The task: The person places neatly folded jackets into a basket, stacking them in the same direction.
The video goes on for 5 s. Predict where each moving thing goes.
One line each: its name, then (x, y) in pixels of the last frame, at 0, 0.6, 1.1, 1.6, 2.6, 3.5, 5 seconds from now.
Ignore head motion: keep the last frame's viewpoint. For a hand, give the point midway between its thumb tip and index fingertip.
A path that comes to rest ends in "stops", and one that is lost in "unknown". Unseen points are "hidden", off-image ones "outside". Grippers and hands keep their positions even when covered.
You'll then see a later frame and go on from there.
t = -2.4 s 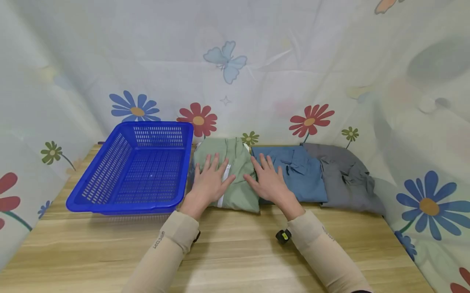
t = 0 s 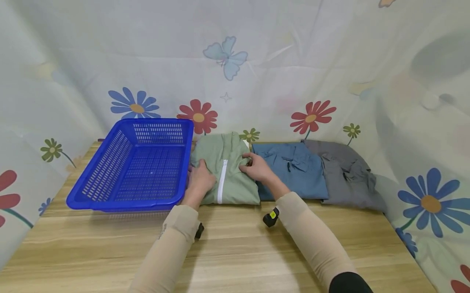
folded green jacket with white zipper: (225, 168) (224, 168) (230, 170) (234, 171) (237, 160) (207, 152) (144, 155)
left hand: (203, 168) (202, 166) (205, 164) (210, 163) (209, 148) (180, 142) (123, 147)
right hand: (236, 160) (237, 159) (241, 161) (246, 161) (251, 149) (225, 141) (168, 144)

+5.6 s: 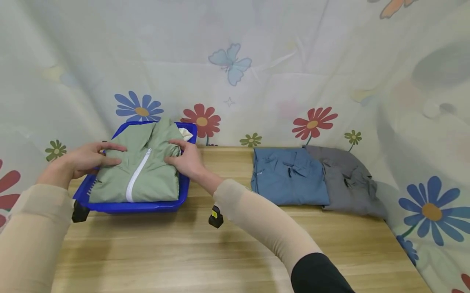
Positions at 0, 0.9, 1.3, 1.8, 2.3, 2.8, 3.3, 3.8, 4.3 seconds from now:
folded green jacket with white zipper: (142, 162) (160, 162) (170, 160) (171, 161) (174, 167) stops
blue plastic basket: (142, 168) (161, 167) (168, 166) stops
left hand: (124, 155) (142, 156) (151, 152) (147, 147) (150, 139) (177, 149) (201, 160) (231, 180) (248, 197)
right hand: (164, 150) (182, 151) (190, 149) (191, 149) (207, 148) (224, 160) (250, 167) (278, 166) (282, 171)

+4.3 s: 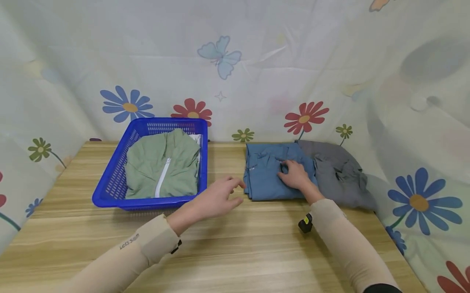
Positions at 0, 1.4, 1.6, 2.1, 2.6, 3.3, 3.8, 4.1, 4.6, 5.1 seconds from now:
folded blue jacket: (281, 171) (261, 176) (258, 178) (257, 178) (258, 178) (261, 183) (263, 186) (264, 188) (265, 185) (263, 178)
left hand: (240, 193) (235, 175) (233, 174) (229, 173) (230, 170) (232, 175) (233, 180) (235, 183) (235, 178) (235, 170)

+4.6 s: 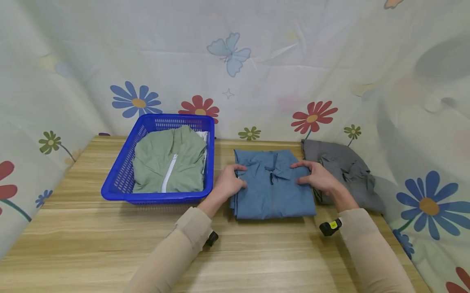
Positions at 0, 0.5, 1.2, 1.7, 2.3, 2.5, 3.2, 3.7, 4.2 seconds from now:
folded blue jacket: (272, 184) (270, 177) (254, 166) (239, 161) (220, 153) (210, 150) (185, 148) (170, 150) (165, 150)
left hand: (241, 176) (241, 168) (223, 157) (208, 152) (188, 144) (180, 142) (156, 140) (142, 141) (138, 142)
right hand: (288, 172) (287, 166) (276, 157) (262, 151) (245, 143) (237, 141) (213, 138) (200, 140) (196, 142)

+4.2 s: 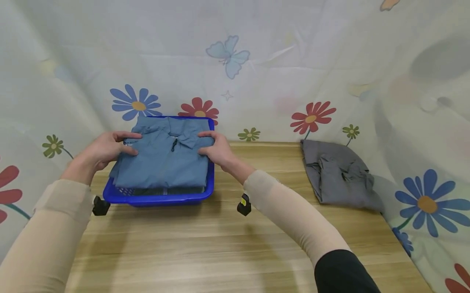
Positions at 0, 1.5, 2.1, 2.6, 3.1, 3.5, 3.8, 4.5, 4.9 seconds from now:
folded blue jacket: (165, 153) (171, 161) stops
folded gray jacket: (341, 174) (341, 174) (341, 174) (341, 174) (341, 174) (341, 174) (339, 172) (326, 174) (312, 176)
left hand: (138, 144) (179, 148) (203, 154) (202, 157) (223, 162) (245, 180) (253, 191) (254, 204) (250, 202)
right hand: (195, 144) (242, 157) (252, 160) (276, 156) (311, 157) (330, 161) (322, 164) (304, 169) (292, 171)

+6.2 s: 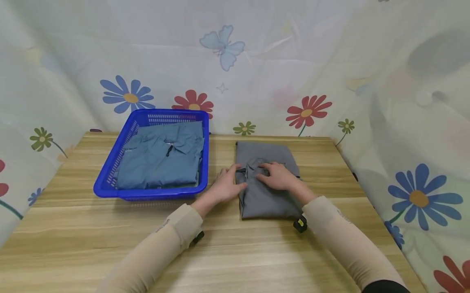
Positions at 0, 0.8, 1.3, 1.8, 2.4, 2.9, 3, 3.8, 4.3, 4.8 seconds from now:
left hand: (240, 173) (241, 171) (238, 174) (232, 173) (235, 175) (238, 176) (238, 175) (240, 173) (240, 167) (239, 160)
right hand: (253, 169) (263, 170) (278, 177) (276, 176) (277, 175) (278, 175) (278, 175) (280, 174) (281, 168) (282, 161)

